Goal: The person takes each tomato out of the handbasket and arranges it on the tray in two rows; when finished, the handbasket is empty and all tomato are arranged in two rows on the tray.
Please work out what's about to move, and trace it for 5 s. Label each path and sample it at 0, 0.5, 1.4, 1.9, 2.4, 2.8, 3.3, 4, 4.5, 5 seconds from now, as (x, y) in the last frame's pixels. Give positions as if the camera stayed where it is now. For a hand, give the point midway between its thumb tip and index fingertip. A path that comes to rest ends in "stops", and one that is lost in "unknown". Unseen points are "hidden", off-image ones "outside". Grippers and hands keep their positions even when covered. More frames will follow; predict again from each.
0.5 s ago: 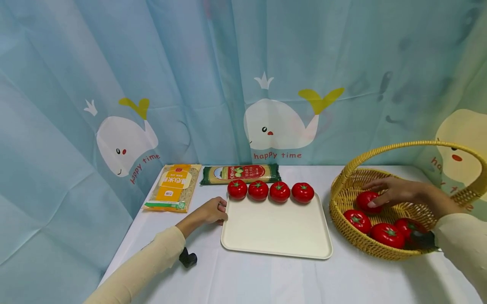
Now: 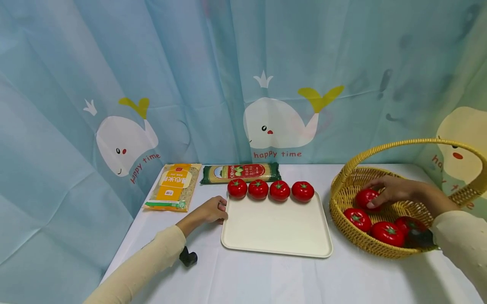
red tomato: (368, 200) (369, 196) (379, 197) (377, 202) (365, 209) (357, 217) (343, 220) (326, 221) (317, 221) (312, 223)
right hand: (375, 198) (375, 193) (387, 194) (385, 199) (372, 208) (361, 213) (345, 219) (327, 223) (317, 218) (310, 217)

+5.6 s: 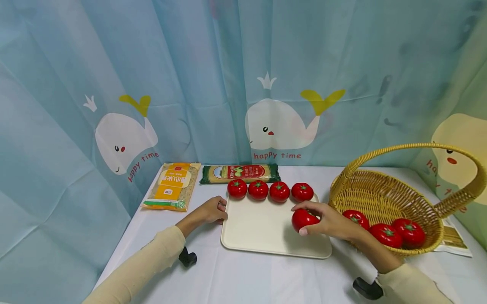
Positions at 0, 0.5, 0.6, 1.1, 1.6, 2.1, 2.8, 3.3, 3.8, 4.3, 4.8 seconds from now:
red tomato: (305, 221) (297, 219) (296, 219) (289, 218) (277, 217) (265, 212) (251, 209) (242, 210) (240, 210) stops
right hand: (305, 220) (295, 212) (293, 213) (288, 215) (280, 217) (269, 210) (256, 208) (248, 209) stops

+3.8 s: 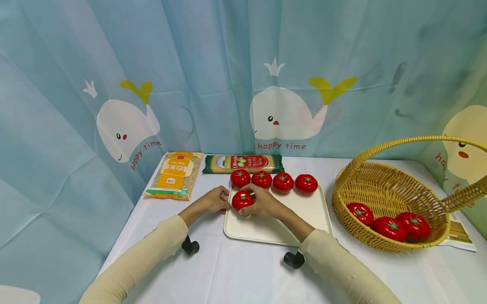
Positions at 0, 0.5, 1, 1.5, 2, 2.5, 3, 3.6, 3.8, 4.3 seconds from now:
red tomato: (360, 215) (360, 215) (360, 215) (360, 215) (360, 215) (360, 215) (360, 215) (360, 215) (360, 214) (359, 202)
right hand: (250, 201) (248, 200) (248, 201) (250, 200) (266, 206) (298, 211) (339, 208) (370, 204) (368, 211) (368, 191)

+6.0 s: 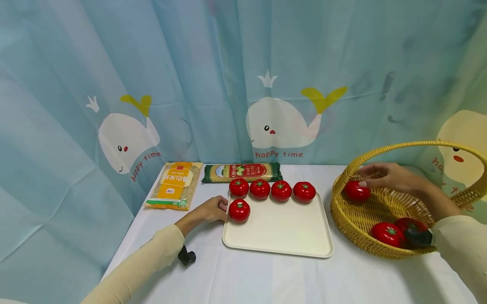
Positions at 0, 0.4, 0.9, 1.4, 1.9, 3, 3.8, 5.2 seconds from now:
red tomato: (357, 191) (357, 190) (357, 191) (356, 191) (356, 191) (367, 183) (368, 189) (351, 208)
right hand: (371, 178) (369, 179) (368, 184) (368, 187) (366, 189) (378, 182) (377, 186) (356, 207)

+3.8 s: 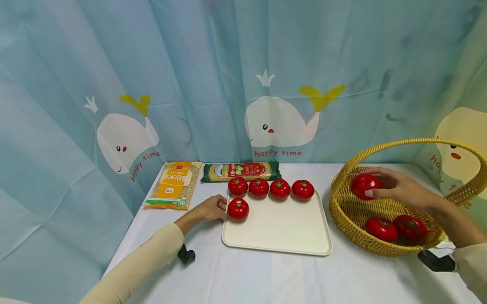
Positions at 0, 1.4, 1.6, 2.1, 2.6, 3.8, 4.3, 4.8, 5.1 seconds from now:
red tomato: (366, 187) (349, 206) (344, 208) (335, 209) (329, 211) (321, 213) (317, 216) (312, 215) (309, 214)
right hand: (375, 184) (354, 205) (349, 207) (337, 209) (331, 213) (322, 212) (317, 217) (311, 213) (310, 214)

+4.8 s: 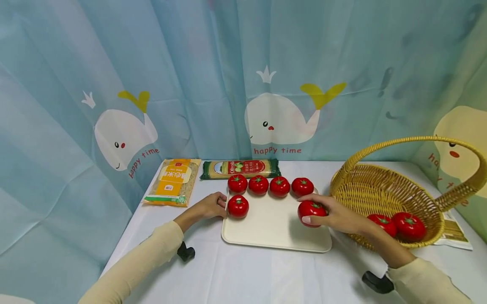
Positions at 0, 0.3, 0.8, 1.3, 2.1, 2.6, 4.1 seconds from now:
red tomato: (312, 213) (309, 212) (300, 210) (291, 205) (275, 204) (268, 208) (260, 207)
right hand: (311, 210) (310, 212) (302, 208) (294, 205) (279, 202) (272, 207) (267, 207)

